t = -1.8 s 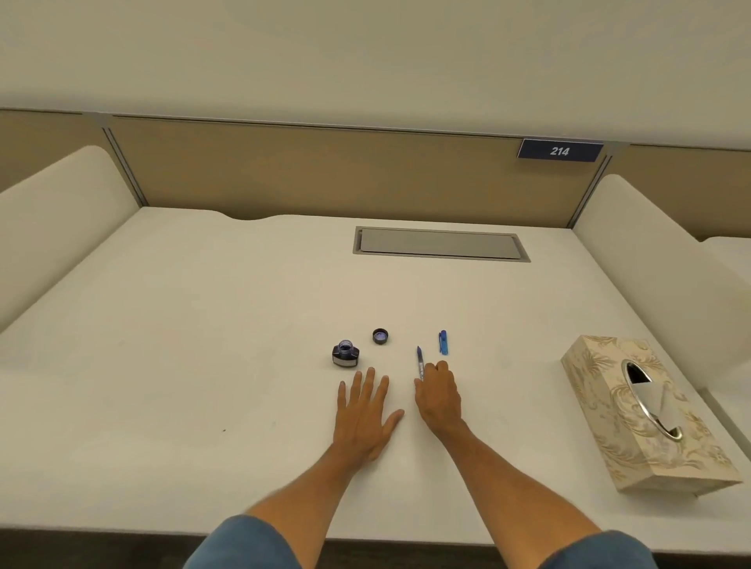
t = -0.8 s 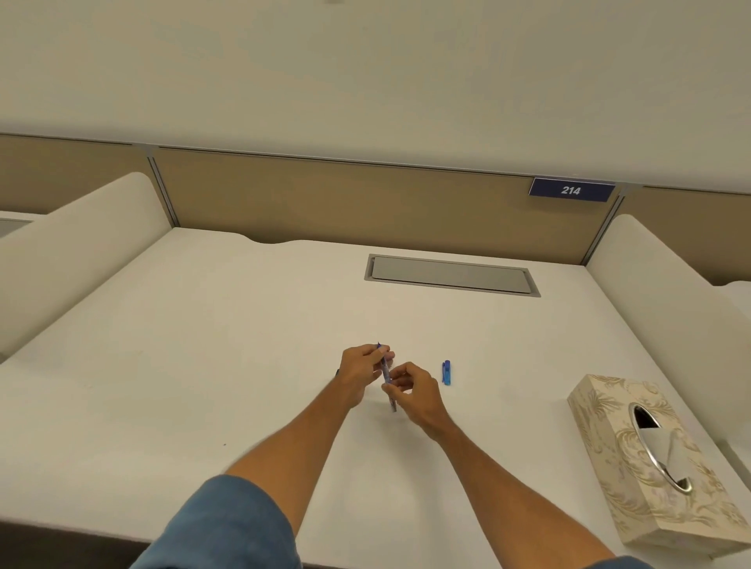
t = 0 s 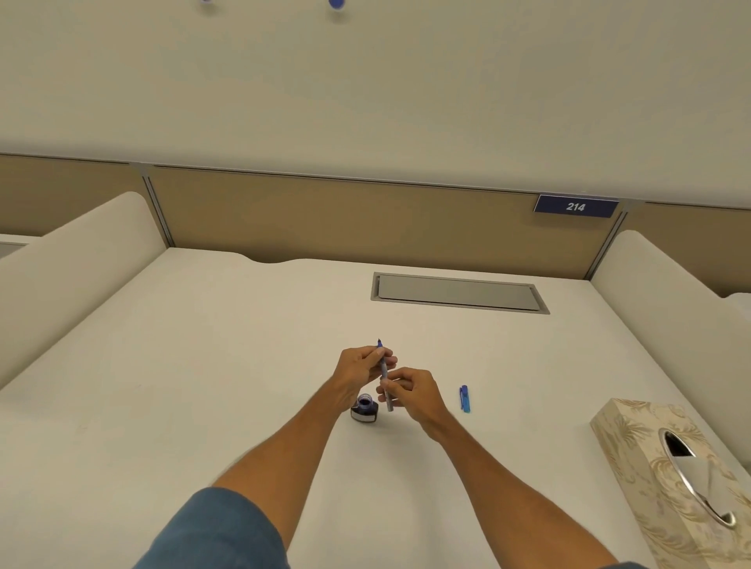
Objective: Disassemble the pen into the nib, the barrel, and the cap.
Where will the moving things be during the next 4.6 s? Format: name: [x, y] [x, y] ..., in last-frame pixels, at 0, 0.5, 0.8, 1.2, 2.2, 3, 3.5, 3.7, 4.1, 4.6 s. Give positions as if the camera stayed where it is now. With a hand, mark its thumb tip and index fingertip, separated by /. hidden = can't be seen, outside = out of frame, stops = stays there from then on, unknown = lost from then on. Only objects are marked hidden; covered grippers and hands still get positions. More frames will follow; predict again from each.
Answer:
pen nib section with red-tipped ink converter: [383, 357] [368, 341] [362, 337] [348, 335] [336, 334] [346, 327] [353, 326] [358, 326] [365, 326] [369, 325]
silver-grey pen barrel: [387, 394] [372, 375] [365, 369] [348, 367] [332, 365] [345, 357] [354, 357] [359, 357] [368, 357] [375, 355]
left hand: [380, 353]/[391, 357] [366, 336]/[378, 339] [359, 331]/[372, 335] [344, 328]/[357, 333] [331, 327]/[345, 332] [340, 321]/[355, 326] [348, 319]/[363, 325] [353, 319]/[368, 326] [361, 319]/[375, 325] [365, 319]/[379, 324]
right hand: [385, 380]/[382, 382] [370, 358]/[368, 362] [358, 360]/[366, 358] [346, 355]/[352, 351] [335, 351]/[336, 354] [346, 344]/[348, 345] [357, 340]/[353, 344] [360, 347]/[362, 344] [369, 346]/[368, 345] [372, 345]/[376, 343]

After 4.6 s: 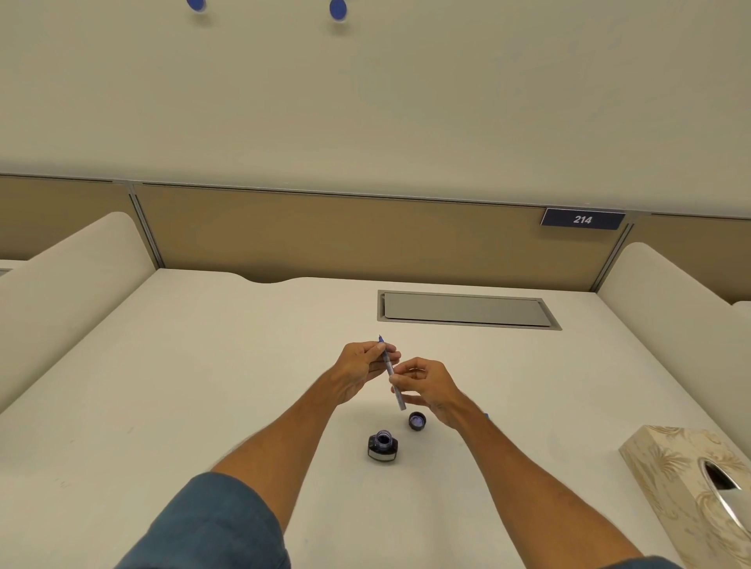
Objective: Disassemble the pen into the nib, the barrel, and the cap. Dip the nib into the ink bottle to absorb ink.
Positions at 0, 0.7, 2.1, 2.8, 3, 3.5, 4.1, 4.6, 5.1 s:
pen nib section with red-tipped ink converter: [385, 354] [388, 354] [397, 386] [397, 379] [391, 370] [391, 364] [392, 361] [386, 394] [386, 416]
silver-grey pen barrel: [398, 392] [402, 398] [466, 462] stops
left hand: [380, 348]/[395, 353] [384, 347]/[399, 353] [389, 369]/[401, 374] [389, 361]/[401, 366] [382, 355]/[395, 359] [352, 349]/[364, 348] [391, 374]/[393, 368] [389, 408]/[389, 403] [381, 466]/[389, 426]
right hand: [391, 378]/[393, 375] [394, 372]/[389, 376] [457, 455]/[463, 439] [412, 390]/[419, 395] [399, 392]/[402, 388] [411, 364]/[410, 364] [395, 341]/[397, 344] [380, 375]/[385, 374] [383, 398]/[387, 397]

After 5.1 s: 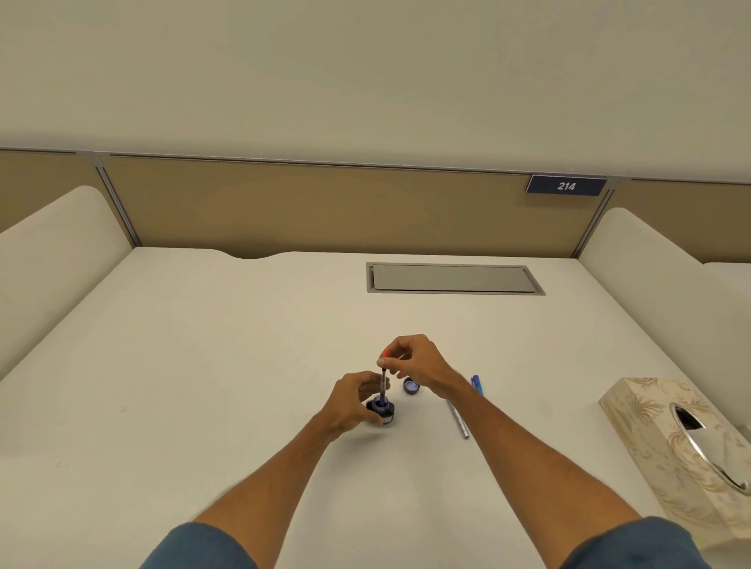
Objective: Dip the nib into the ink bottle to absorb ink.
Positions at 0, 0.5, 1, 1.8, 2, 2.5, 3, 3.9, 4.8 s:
left hand: [380, 427]/[385, 390] [378, 420]/[385, 385] [386, 414]/[385, 381] [387, 396]/[386, 381] stops

